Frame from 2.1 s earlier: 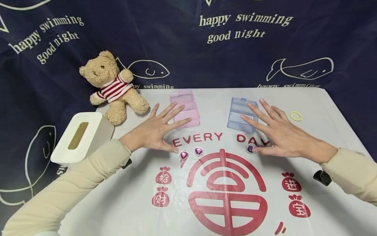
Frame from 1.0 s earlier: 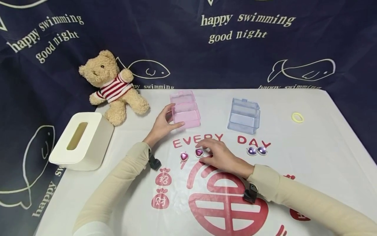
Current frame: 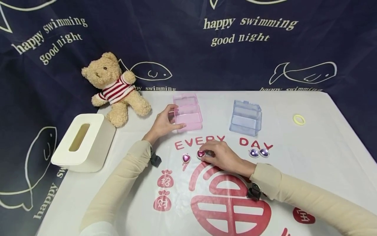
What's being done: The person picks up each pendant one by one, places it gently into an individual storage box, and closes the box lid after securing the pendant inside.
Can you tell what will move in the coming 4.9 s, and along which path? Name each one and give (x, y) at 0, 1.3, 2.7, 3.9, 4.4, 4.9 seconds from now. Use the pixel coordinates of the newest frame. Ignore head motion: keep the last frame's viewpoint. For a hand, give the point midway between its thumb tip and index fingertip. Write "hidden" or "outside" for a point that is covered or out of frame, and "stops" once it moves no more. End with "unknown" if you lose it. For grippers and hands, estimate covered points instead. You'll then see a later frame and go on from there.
pink heart pendant: (201, 154) (183, 113) (181, 121) stops
right hand: (204, 156) (186, 115) (186, 116) (187, 162) (188, 161) (191, 155)

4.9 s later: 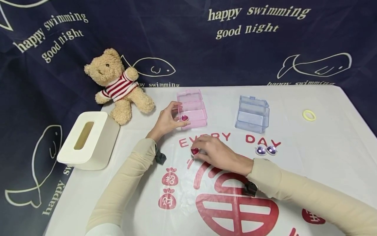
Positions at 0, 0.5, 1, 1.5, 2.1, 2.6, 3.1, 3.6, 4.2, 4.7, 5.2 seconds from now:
pink heart pendant: (195, 151) (194, 125) (192, 108) (192, 111) (193, 116) stops
purple gem pendant: (261, 150) (261, 150) (261, 150) (261, 150) (261, 150) (261, 150) (261, 150) (261, 150) (262, 151) (263, 148) (263, 139)
left hand: (189, 114) (189, 114) (189, 113) (189, 114) (189, 114) (189, 114) (202, 101) (254, 113) (253, 115) (249, 116) (249, 117)
right hand: (196, 154) (197, 127) (194, 109) (195, 113) (197, 117) (196, 114) (238, 120) (264, 152) (266, 156) (266, 152) (266, 141)

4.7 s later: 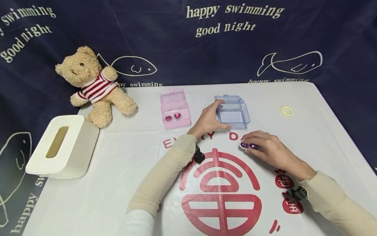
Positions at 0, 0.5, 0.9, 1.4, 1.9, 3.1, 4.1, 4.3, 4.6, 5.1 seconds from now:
purple gem pendant: (244, 145) (245, 136) (240, 120) (232, 113) (226, 112) (223, 117) stops
right hand: (248, 149) (247, 138) (245, 122) (237, 114) (230, 114) (231, 113) (253, 148) (255, 149) (254, 150) (252, 145)

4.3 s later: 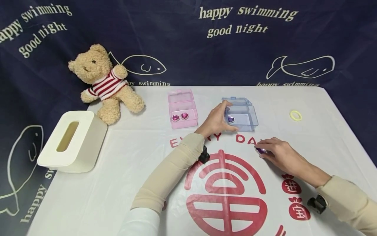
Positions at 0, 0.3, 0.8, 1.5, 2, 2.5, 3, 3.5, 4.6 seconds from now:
purple gem pendant: (261, 150) (260, 151) (260, 144) (255, 117) (246, 110) (241, 117) stops
right hand: (263, 152) (262, 153) (260, 147) (256, 119) (248, 112) (245, 121) (245, 122) (247, 114) (258, 82)

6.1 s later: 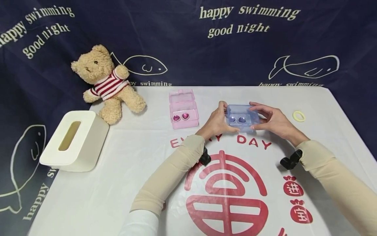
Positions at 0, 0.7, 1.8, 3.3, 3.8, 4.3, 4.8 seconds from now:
left hand: (237, 118) (241, 112) (225, 101) (182, 112) (182, 112) stops
right hand: (254, 119) (254, 116) (247, 92) (197, 82) (195, 89) (196, 104) (195, 114)

